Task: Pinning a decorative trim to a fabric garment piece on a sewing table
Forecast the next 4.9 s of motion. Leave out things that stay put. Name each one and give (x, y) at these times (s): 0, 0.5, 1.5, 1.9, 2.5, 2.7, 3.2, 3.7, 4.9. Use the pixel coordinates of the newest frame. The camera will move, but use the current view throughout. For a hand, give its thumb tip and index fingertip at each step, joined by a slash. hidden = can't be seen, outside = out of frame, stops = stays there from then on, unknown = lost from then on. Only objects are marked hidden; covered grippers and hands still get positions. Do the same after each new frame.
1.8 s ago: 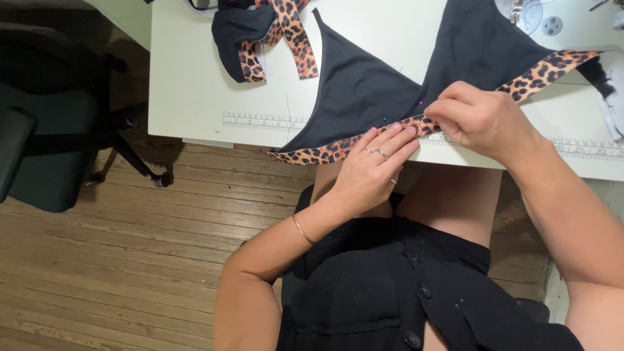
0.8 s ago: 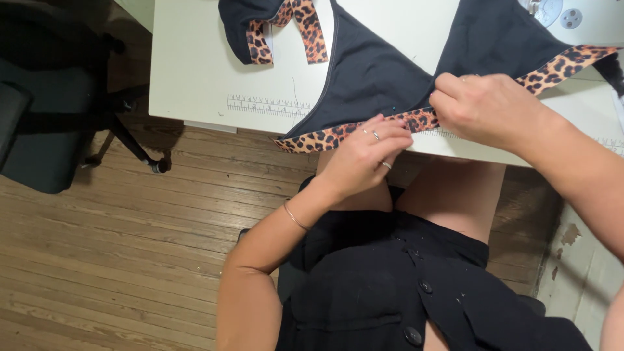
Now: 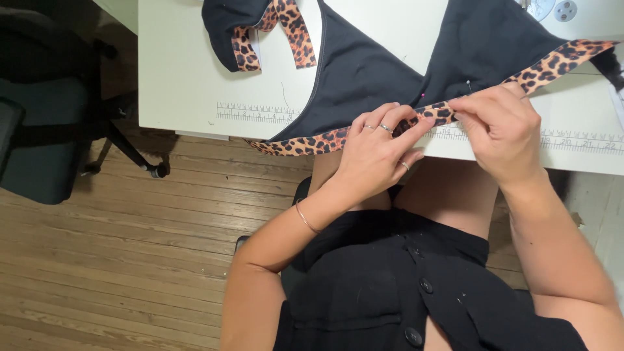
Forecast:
black bikini top with leopard trim: (421, 96) (420, 96) (447, 92) (425, 97) (440, 91) (434, 88) (419, 100) (421, 100) (430, 88)
yellow seam ripper: hidden hidden (478, 92) (477, 94) (456, 112) (462, 106) (462, 105) (481, 110) (469, 90)
left hand: (416, 151)/(428, 123) (416, 150)/(428, 123) (425, 100)/(425, 107) (373, 89)/(376, 93) (428, 117)/(421, 123) (415, 124)/(424, 124) (331, 108)/(337, 107) (395, 164)/(408, 129) (404, 94)/(395, 98)
right hand: (457, 101)/(454, 105) (462, 104)/(453, 105) (474, 93)/(482, 92) (477, 100)/(472, 94) (443, 107)/(447, 101) (449, 105)/(452, 106) (449, 103)/(454, 105) (467, 117)/(477, 124) (427, 99)/(465, 87)

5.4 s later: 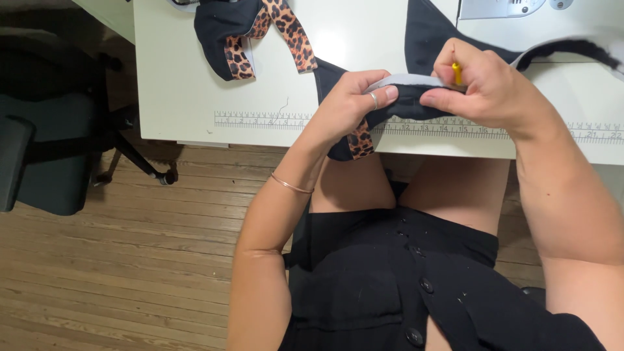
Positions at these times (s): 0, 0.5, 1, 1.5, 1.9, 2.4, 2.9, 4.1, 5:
black bikini top with leopard trim: (411, 98) (418, 105) (433, 101) (431, 103) (432, 102) (434, 97) (438, 99) (435, 86) (437, 84)
yellow seam ripper: (456, 71) (462, 65) (451, 123) (438, 128) (438, 126) (462, 133) hidden (462, 134) (473, 141)
left hand: (395, 90)/(384, 104) (404, 107)/(395, 118) (416, 102)/(414, 115) (414, 103)/(414, 117) (415, 104)/(416, 116) (417, 102)/(412, 118) (423, 108)/(419, 123) (420, 97)/(415, 111) (424, 103)/(420, 113)
right hand: (426, 97)/(458, 82) (429, 92)/(463, 76) (457, 129)/(457, 132) (445, 132)/(442, 136) (444, 130)/(442, 135) (449, 113)/(440, 112) (451, 133)/(445, 132) (424, 122)/(430, 127) (454, 89)/(447, 100)

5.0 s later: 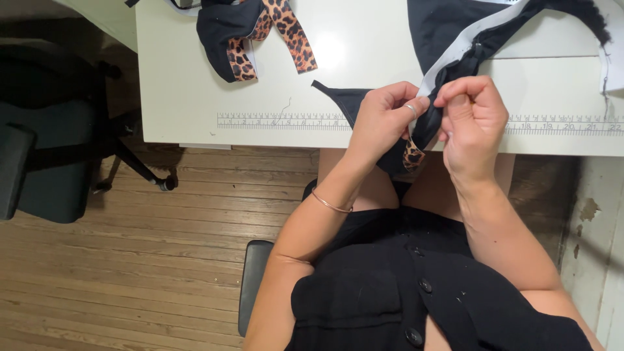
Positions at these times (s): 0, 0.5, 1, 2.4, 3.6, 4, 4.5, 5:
black bikini top with leopard trim: (437, 82) (432, 72) (416, 93) (422, 110) (422, 110) (422, 110) (427, 111) (414, 124)
yellow seam ripper: (474, 137) (480, 141) hidden (445, 129) (447, 129) (461, 114) (461, 109) (448, 109)
left hand: (424, 102)/(420, 111) (409, 86)/(409, 98) (405, 117)/(397, 118) (393, 153)/(402, 149) (398, 157)/(402, 151) (400, 152)/(402, 151) (421, 136)/(425, 147) (379, 161)/(391, 163)
right hand: (454, 86)/(447, 97) (449, 135)/(435, 137) (429, 88)/(432, 88) (451, 122)/(445, 120) (452, 122)/(446, 119) (465, 111)/(459, 112) (467, 110)/(463, 110) (458, 109)/(457, 105)

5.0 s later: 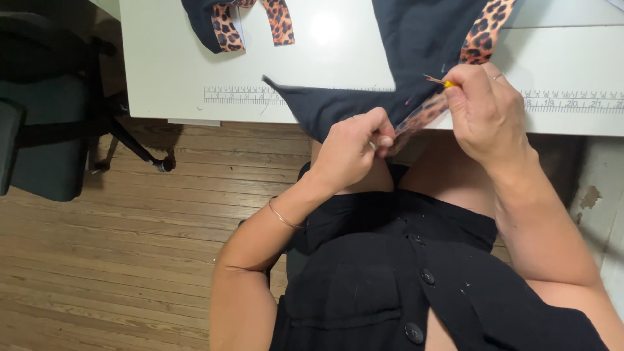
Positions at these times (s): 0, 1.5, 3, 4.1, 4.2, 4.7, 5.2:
black bikini top with leopard trim: (409, 99) (438, 50) (411, 53) (398, 46) stops
yellow seam ripper: (447, 84) hidden (413, 76) (416, 86) (418, 86) (418, 86) (419, 53)
left hand: (371, 139)/(383, 141) (321, 61)/(325, 22) (369, 57)/(354, 71) (368, 47)/(356, 67) (368, 47)/(355, 67) (368, 48)/(357, 67) (366, 49)/(363, 67)
right hand: (457, 84)/(456, 79) (526, 77)/(515, 50) (412, 75)/(406, 70) (401, 77)/(402, 72) (402, 76)/(403, 71) (402, 74)/(401, 70) (425, 60)/(425, 59)

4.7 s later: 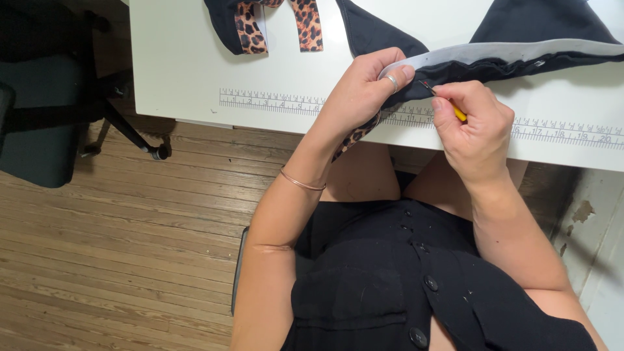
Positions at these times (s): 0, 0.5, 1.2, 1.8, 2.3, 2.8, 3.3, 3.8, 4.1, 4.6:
black bikini top with leopard trim: (444, 70) (446, 71) (477, 63) (451, 62) (445, 73) (452, 69) (452, 68) (453, 67) (454, 66) (450, 57)
yellow seam ripper: (455, 110) (462, 77) (527, 43) (477, 77) (483, 63) (469, 89) (469, 109) (470, 111) (446, 87) (468, 107)
left hand: (410, 68)/(394, 87) (408, 69)/(401, 87) (452, 59)/(440, 63) (431, 68)/(450, 34) (426, 81)/(435, 48) (429, 71)/(429, 41) stops
right hand: (440, 97)/(439, 91) (468, 86)/(467, 84) (523, 51)/(524, 53) (461, 70)/(458, 62) (449, 64)/(463, 73) (464, 83)/(468, 76) (450, 93)/(451, 90) (453, 95)/(454, 94) (448, 88)/(451, 88) (457, 70)/(439, 63)

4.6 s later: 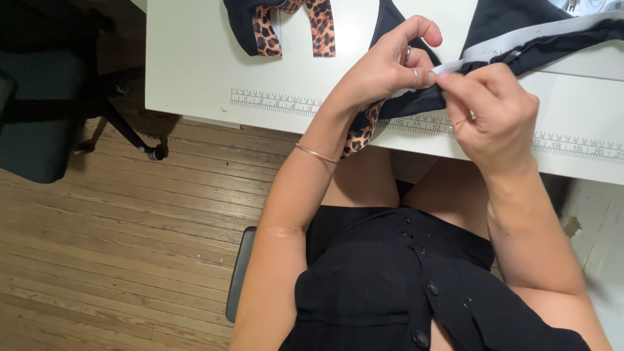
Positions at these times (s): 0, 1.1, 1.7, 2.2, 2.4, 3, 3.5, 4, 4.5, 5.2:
black bikini top with leopard trim: (456, 68) (453, 72) (449, 66) (454, 70) (453, 65) (463, 75) (448, 99) (456, 104) (456, 103) (452, 107)
yellow seam ripper: (472, 116) hidden hidden (497, 94) (516, 100) (570, 115) (471, 121) (440, 149) (448, 143) (453, 142)
left hand: (433, 79)/(435, 49) (430, 68)/(417, 46) (428, 70)/(424, 48) (430, 73)/(426, 49) (429, 72)/(426, 48) (437, 80)/(435, 58) (394, 151)/(414, 138) (393, 142)/(390, 149) (393, 142)/(385, 150) (400, 145)/(402, 152)
right hand: (463, 81)/(446, 73) (567, 93)/(550, 100) (447, 80)/(437, 82) (486, 74)/(475, 74) (441, 80)/(436, 83) (556, 78)/(554, 78) (480, 123)/(457, 102) (450, 142)/(442, 139) (459, 141)/(446, 135) (457, 137)/(447, 133)

